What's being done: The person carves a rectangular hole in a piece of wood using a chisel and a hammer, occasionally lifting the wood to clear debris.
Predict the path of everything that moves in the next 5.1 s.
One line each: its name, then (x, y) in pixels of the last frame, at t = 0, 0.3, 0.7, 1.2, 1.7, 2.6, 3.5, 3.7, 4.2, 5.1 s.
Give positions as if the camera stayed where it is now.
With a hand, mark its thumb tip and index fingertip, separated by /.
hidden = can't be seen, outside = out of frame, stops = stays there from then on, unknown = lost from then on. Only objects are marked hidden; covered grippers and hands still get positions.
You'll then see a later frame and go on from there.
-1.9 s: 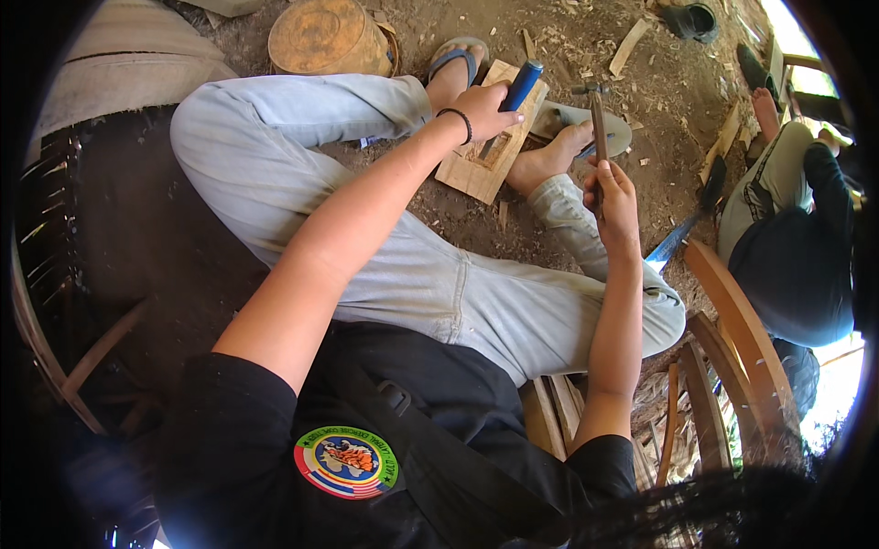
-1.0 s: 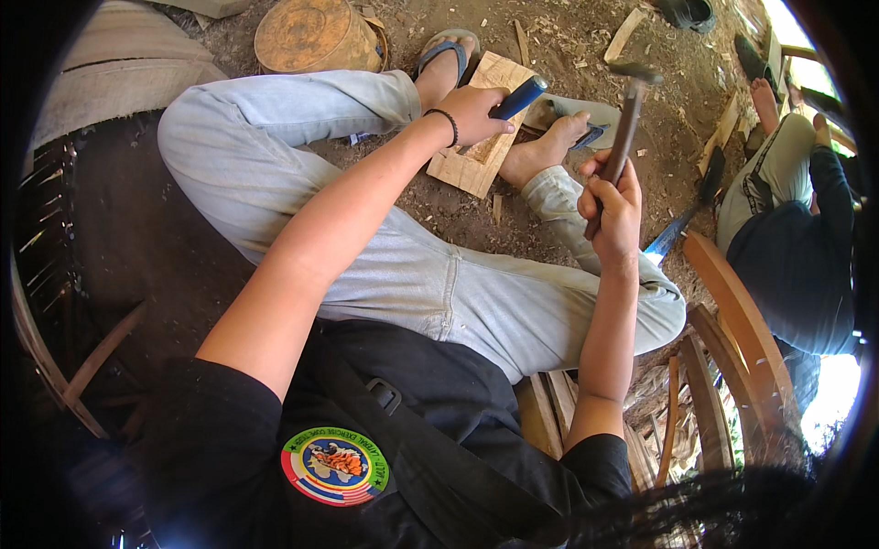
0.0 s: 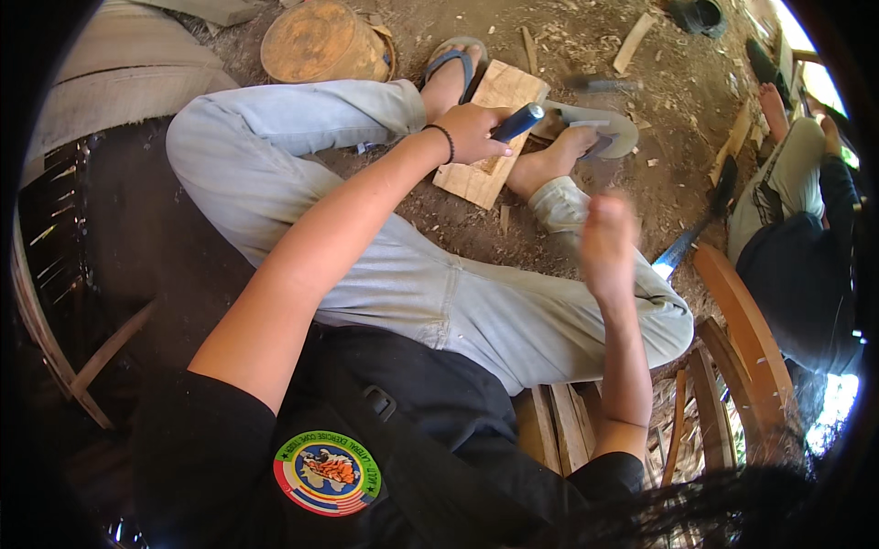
blue-handled chisel: (501, 133) (497, 121) (476, 167) (455, 173) (446, 124) (443, 121) (430, 106) (434, 102) (453, 110) (535, 168)
hammer with brown wooden handle: (604, 154) (692, 181) (650, 176) (627, 167) (607, 153) (598, 146) (596, 152) (603, 153) (592, 152) (630, 172)
left hand: (511, 155)/(511, 125) (523, 140)/(515, 116) (498, 182)/(480, 177) (455, 179)/(457, 166) (462, 132)/(451, 129) (461, 124)/(451, 115) (451, 105)/(444, 100) (456, 98)/(448, 95) (481, 116)/(466, 108) (533, 178)/(536, 163)
right hand: (602, 201)/(587, 209) (690, 208)/(659, 203) (650, 194)/(625, 199) (616, 186)/(601, 196) (589, 177)/(581, 191) (580, 173)/(575, 183) (588, 184)/(577, 192) (594, 183)/(583, 190) (586, 182)/(578, 191) (619, 201)/(606, 198)

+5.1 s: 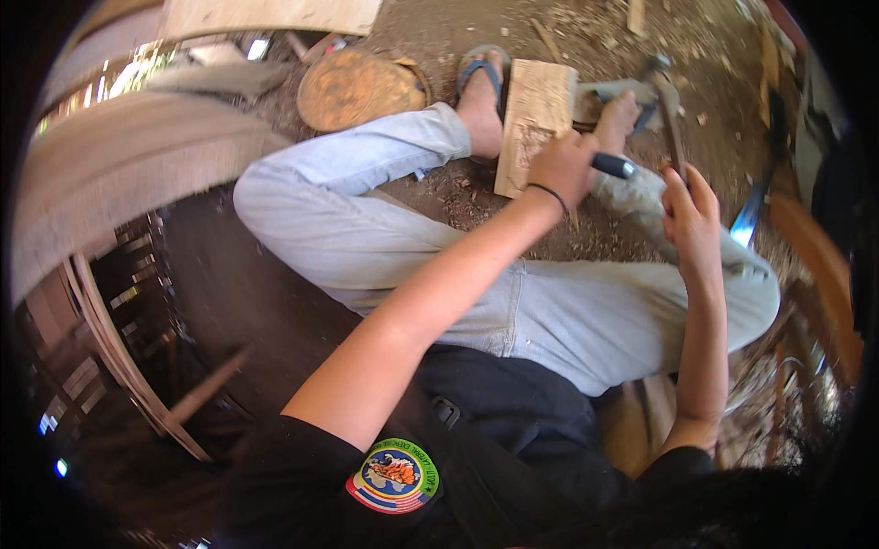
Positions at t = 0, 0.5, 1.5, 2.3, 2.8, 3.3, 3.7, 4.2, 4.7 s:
blue-handled chisel: (588, 158) (598, 169) (599, 161) (610, 159) (611, 150) (611, 151) (610, 142) (605, 147) (602, 147)
hammer with brown wooden handle: (674, 137) (697, 176) (703, 163) (706, 173) (744, 188) (723, 190) (708, 188) (711, 193) (722, 187)
left hand: (589, 168)/(587, 153) (596, 177)/(597, 160) (611, 156)/(618, 119) (616, 173)/(625, 162) (621, 160)/(628, 144) (619, 158)/(624, 146) (623, 152)/(621, 138) (618, 159)/(614, 148) (610, 157)/(611, 145)
right hand: (671, 172)/(659, 171) (699, 211)/(690, 209) (702, 196)/(693, 192) (708, 201)/(697, 196) (741, 208)/(727, 200) (734, 212)/(716, 209) (722, 208)/(703, 209) (710, 208)/(694, 215) (731, 205)/(713, 206)

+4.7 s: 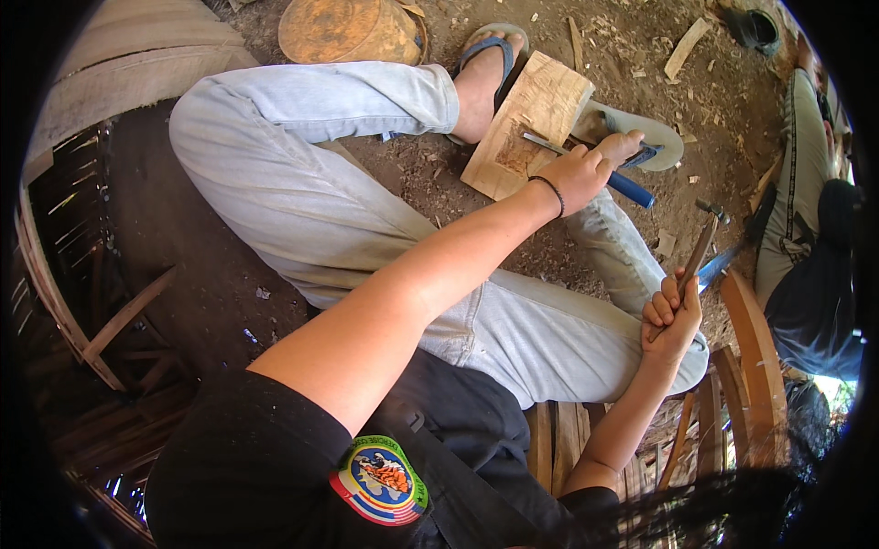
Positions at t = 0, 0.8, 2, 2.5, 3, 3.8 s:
hammer with brown wooden handle: (696, 258) (686, 251) (692, 269) (673, 251) (645, 249) (647, 250)
left hand: (596, 182)/(600, 171) (607, 179)/(614, 153) (605, 186)/(603, 170) (596, 184)/(594, 171) (586, 181)/(589, 170) (593, 178)/(595, 160)
right hand: (698, 276)/(681, 271) (690, 268)/(670, 267) (693, 276)/(674, 272) (685, 269)/(668, 270) (644, 267)/(624, 275) (644, 265)/(625, 272)

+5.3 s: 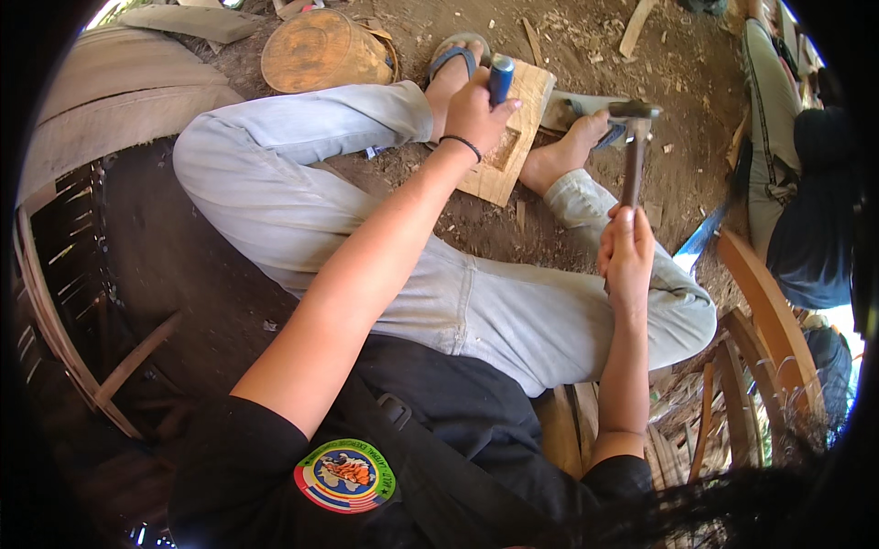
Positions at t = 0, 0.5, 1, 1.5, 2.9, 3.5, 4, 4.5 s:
blue-handled chisel: (497, 95) (500, 107) (477, 79) (464, 98) (504, 114) (500, 115) (444, 103) (478, 97)
hammer with brown wooden handle: (633, 176) (597, 128) (673, 157) (646, 147) (572, 154) (542, 163) (645, 137) (630, 127)
left hand: (519, 107)/(497, 94) (516, 110)/(499, 94) (506, 80)/(489, 70) (491, 72)/(473, 72) (522, 124)/(508, 104) (517, 125)/(502, 108) (433, 78)/(428, 86) (491, 87)/(477, 84)
right hand: (625, 207)/(608, 218) (594, 187)/(597, 189) (664, 182)/(642, 190) (639, 174)/(620, 188) (581, 208)/(579, 211) (562, 218)/(584, 221) (640, 169)/(615, 186) (631, 167)/(606, 184)

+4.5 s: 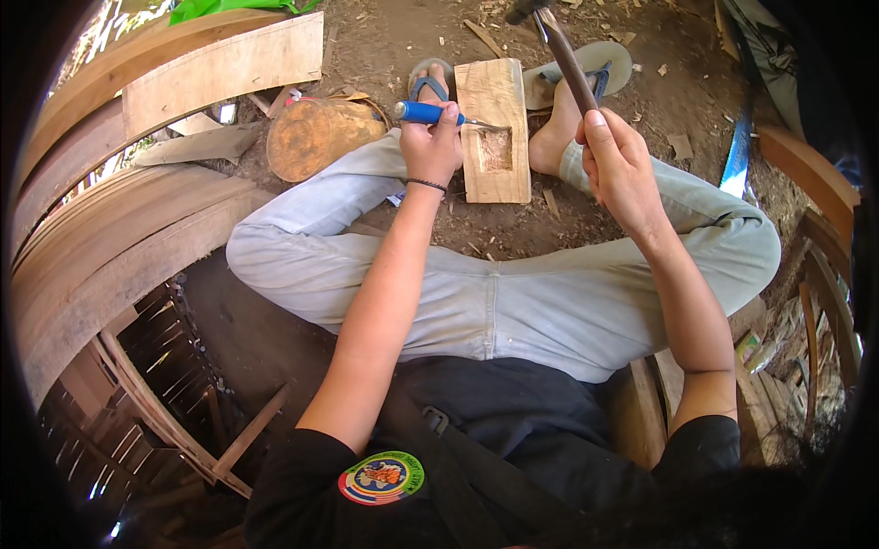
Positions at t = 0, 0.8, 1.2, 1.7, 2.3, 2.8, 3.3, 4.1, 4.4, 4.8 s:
blue-handled chisel: (448, 117) (468, 131) (449, 124) (435, 120) (477, 121) (482, 121) (427, 122) (467, 118) (485, 118) (477, 119)
hammer with brown wooden handle: (571, 73) (502, 145) (485, 185) (595, 88) (550, 121) (509, 150) (624, 79) (546, 121) (552, 115) (523, 141)
left hand: (452, 103)/(443, 105) (498, 124)/(473, 113) (472, 114)/(451, 109) (425, 104)/(418, 112) (496, 117)/(471, 115) (508, 118)/(482, 114) (410, 104)/(408, 111) (489, 115)/(457, 94) (505, 119)/(472, 104) (499, 123)/(470, 99)
right hand: (592, 111)/(583, 141) (549, 198)/(564, 189) (530, 221)/(552, 213) (602, 139)/(602, 162) (567, 179)/(571, 182) (551, 196)/(572, 195) (628, 126)/(616, 156) (578, 163)/(586, 175) (569, 175)/(578, 182) (557, 177)/(570, 188)

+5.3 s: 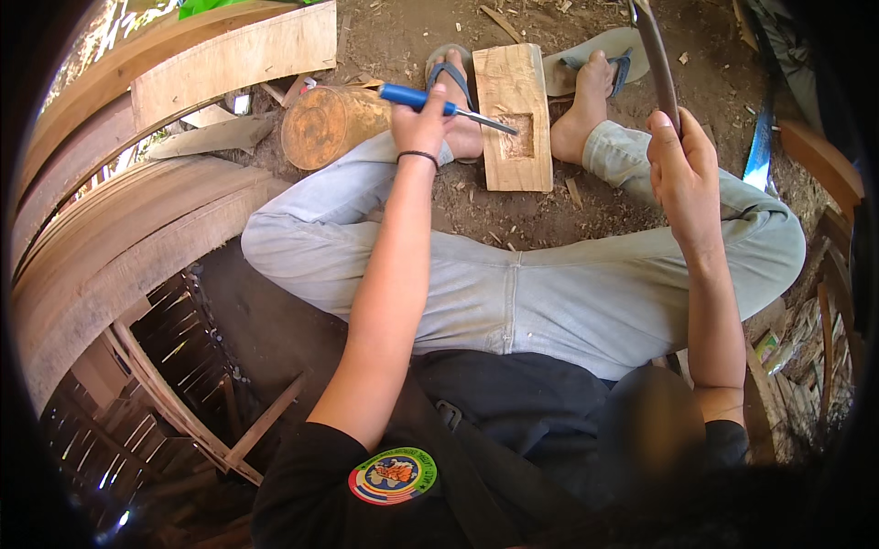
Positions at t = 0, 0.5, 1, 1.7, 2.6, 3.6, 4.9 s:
blue-handled chisel: (445, 107) (485, 113) (507, 118) (429, 107) (490, 121) (519, 131) (464, 124)
hammer with brown wooden handle: (661, 71) (612, 78) (567, 130) (672, 69) (619, 87) (574, 156) (616, 100)
left hand: (439, 88)/(432, 100) (506, 109)/(473, 84) (531, 125)/(500, 105) (433, 85)/(417, 100) (516, 109)/(488, 112) (537, 130)/(512, 125) (485, 107)/(465, 124)
right hand: (652, 113)/(644, 132) (620, 133)/(617, 148) (610, 174)/(610, 179) (674, 114)/(648, 135) (628, 137)/(620, 161) (611, 207)/(628, 210) (641, 138)/(646, 162)

